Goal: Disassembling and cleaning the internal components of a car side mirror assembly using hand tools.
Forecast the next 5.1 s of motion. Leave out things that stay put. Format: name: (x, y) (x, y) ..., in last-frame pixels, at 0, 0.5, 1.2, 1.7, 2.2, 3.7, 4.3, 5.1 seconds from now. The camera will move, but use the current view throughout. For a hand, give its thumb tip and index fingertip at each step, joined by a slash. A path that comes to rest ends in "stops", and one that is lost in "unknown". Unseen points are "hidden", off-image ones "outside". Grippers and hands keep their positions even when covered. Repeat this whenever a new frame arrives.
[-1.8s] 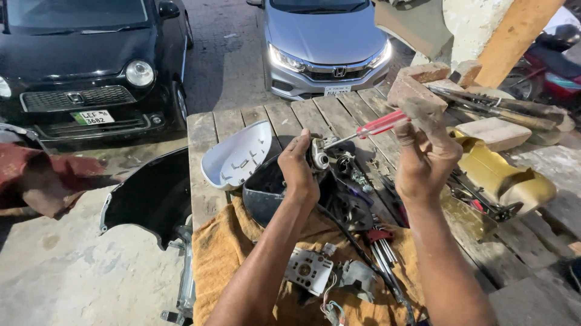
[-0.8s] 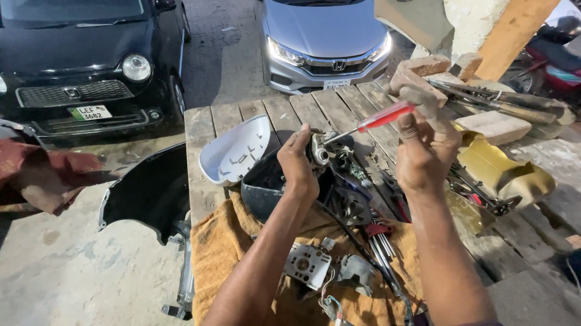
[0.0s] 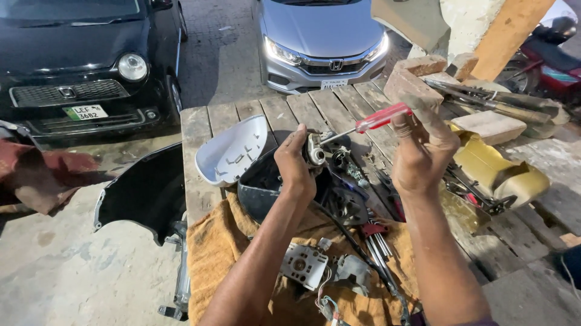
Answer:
mirror folding motor gearbox: (314, 149) (315, 150) (317, 150) (317, 152) (322, 154) (321, 151) (324, 159) (306, 147)
red-handled screwdriver: (369, 124) (372, 120) (374, 119) (398, 140) (349, 153) (351, 152) (349, 157) (334, 207)
left hand: (304, 125)/(318, 133) (305, 127)/(317, 136) (308, 128)/(318, 136) (307, 126)/(319, 136) (317, 128)/(327, 139) (315, 123)/(323, 141) (328, 134)/(332, 148) (307, 113)/(320, 127)
right hand: (402, 116)/(412, 98) (406, 108)/(408, 85) (396, 109)/(404, 90) (416, 100)/(408, 95) (324, 155)/(326, 145) (325, 149)/(329, 143) (330, 157)/(334, 154) (344, 178)/(346, 175)

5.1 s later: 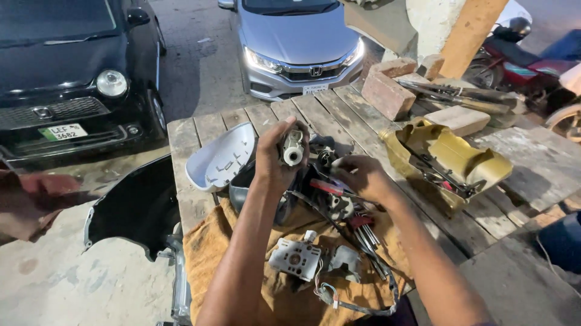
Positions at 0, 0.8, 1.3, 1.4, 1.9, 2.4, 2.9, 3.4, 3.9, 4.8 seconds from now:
mirror folding motor gearbox: (293, 148) (299, 149) (300, 151) (301, 152) (303, 156) (289, 147) (298, 150) (301, 152) (301, 152) (296, 142)
red and black long-nose pliers: hidden (375, 176) (367, 175) (367, 174) (371, 176) (374, 168) (368, 180) (370, 191) stops
left hand: (292, 117)/(305, 129) (296, 120)/(312, 130) (298, 122)/(312, 131) (299, 122)/(312, 131) (317, 126)/(316, 133) (287, 118)/(300, 128) (298, 121)/(309, 130) (302, 122)/(312, 132) (303, 122)/(310, 131) (282, 122)/(294, 136)
right hand: (331, 174)/(332, 172) (365, 192)/(363, 166) (369, 198)/(363, 173) (370, 199)/(365, 174) (376, 194)/(376, 170) (363, 185)/(368, 166) (360, 184)/(363, 176) (324, 206)/(322, 198) (321, 199)/(322, 195) (301, 137)/(302, 131)

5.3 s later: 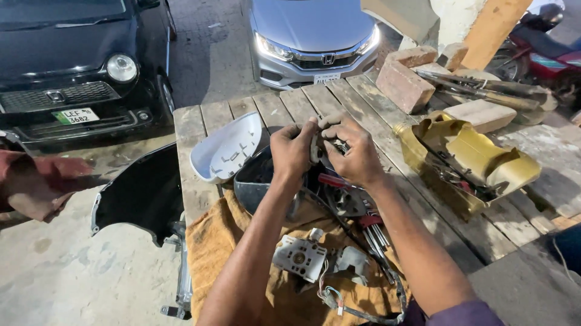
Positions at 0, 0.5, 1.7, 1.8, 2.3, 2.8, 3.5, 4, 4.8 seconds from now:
mirror folding motor gearbox: (316, 146) (302, 138) (313, 147) (314, 149) (312, 150) (307, 148) (309, 146) (303, 128) (304, 128)
red and black long-nose pliers: (382, 190) (382, 190) (374, 160) (373, 161) (371, 163) (367, 159) (369, 156) (366, 159) (355, 180)
left hand: (309, 119)/(315, 136) (298, 115)/(303, 131) (316, 120)/(318, 135) (316, 124)/(317, 137) (317, 128)/(319, 136) (306, 123)/(310, 129) (314, 123)/(314, 134) (301, 111)/(303, 104) (283, 99)/(306, 104)
right hand: (319, 141)/(321, 136) (345, 131)/(351, 118) (405, 169)/(376, 148) (403, 172)/(373, 153) (383, 174)/(386, 156) (383, 174)/(383, 152) (382, 173)/(384, 147) (373, 176)/(380, 186) (355, 196)/(357, 182)

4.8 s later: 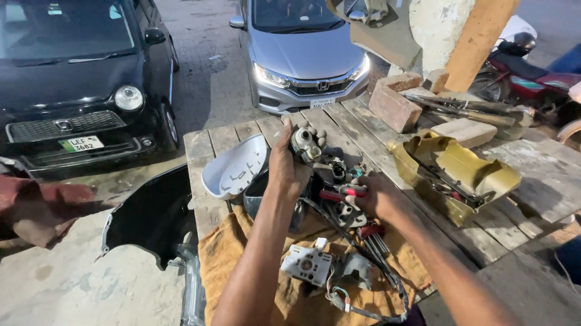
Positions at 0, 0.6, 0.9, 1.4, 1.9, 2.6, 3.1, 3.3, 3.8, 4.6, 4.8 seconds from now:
mirror folding motor gearbox: (306, 144) (312, 125) (316, 129) (324, 124) (329, 129) (330, 134) (329, 138) (328, 140) (332, 136) (330, 144) (332, 141)
left hand: (287, 119)/(307, 123) (284, 119)/(304, 126) (304, 120)/(306, 106) (326, 129)/(312, 104) (336, 142)/(323, 111) (340, 148)/(325, 114) (335, 151)/(323, 122) (335, 151)/(324, 124) (342, 151)/(328, 119) (335, 158)/(324, 121) (337, 157)/(325, 120)
right hand: (353, 205)/(355, 193) (312, 138)/(326, 121) (313, 138)/(324, 130) (321, 134)/(327, 128) (336, 133)/(336, 118) (338, 140)/(336, 124) (338, 145)/(335, 124) (337, 146)/(336, 124) (340, 141)/(337, 127) (338, 156)/(337, 132) (338, 150)/(335, 130)

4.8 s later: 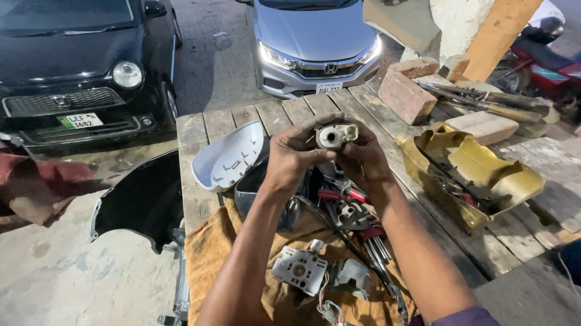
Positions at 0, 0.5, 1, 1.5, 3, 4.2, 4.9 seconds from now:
mirror folding motor gearbox: (334, 138) (333, 134) (331, 138) (329, 140) (318, 132) (326, 139) (328, 144)
left hand: (340, 157)/(328, 112) (351, 152)/(335, 107) (339, 157)/(327, 114) (339, 160)/(329, 124) (331, 147)/(316, 114) (319, 130)/(319, 109) (319, 124)/(321, 120)
right hand: (341, 147)/(339, 123) (336, 147)/(333, 131) (336, 147)/(332, 128) (334, 150)/(334, 124) (340, 125)/(343, 113) (308, 169)/(317, 123) (306, 162)/(320, 126)

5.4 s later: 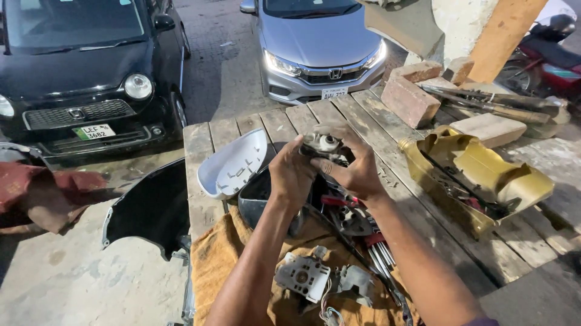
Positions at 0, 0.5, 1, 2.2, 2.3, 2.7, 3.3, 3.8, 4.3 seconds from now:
mirror folding motor gearbox: (325, 148) (309, 155) (310, 161) (311, 167) (309, 169) (300, 155) (306, 159) (308, 164) (310, 167)
red and black long-nose pliers: (353, 199) (353, 199) (353, 199) (353, 199) (353, 199) (353, 199) (370, 194) (358, 207) (355, 212)
left hand: (301, 132)/(316, 149) (290, 132)/(305, 136) (295, 131)/(306, 139) (292, 138)/(307, 138) (290, 138)/(309, 144) (294, 130)/(306, 145) (296, 123)/(316, 139) (304, 130)/(320, 134) (309, 135)/(319, 133)
right hand: (308, 156)/(319, 125) (299, 175)/(305, 134) (300, 188)/(303, 138) (311, 193)/(309, 145) (311, 192)/(309, 145) (327, 160)/(331, 137) (379, 209)/(376, 198) (369, 219)/(362, 215) (365, 219)/(354, 205)

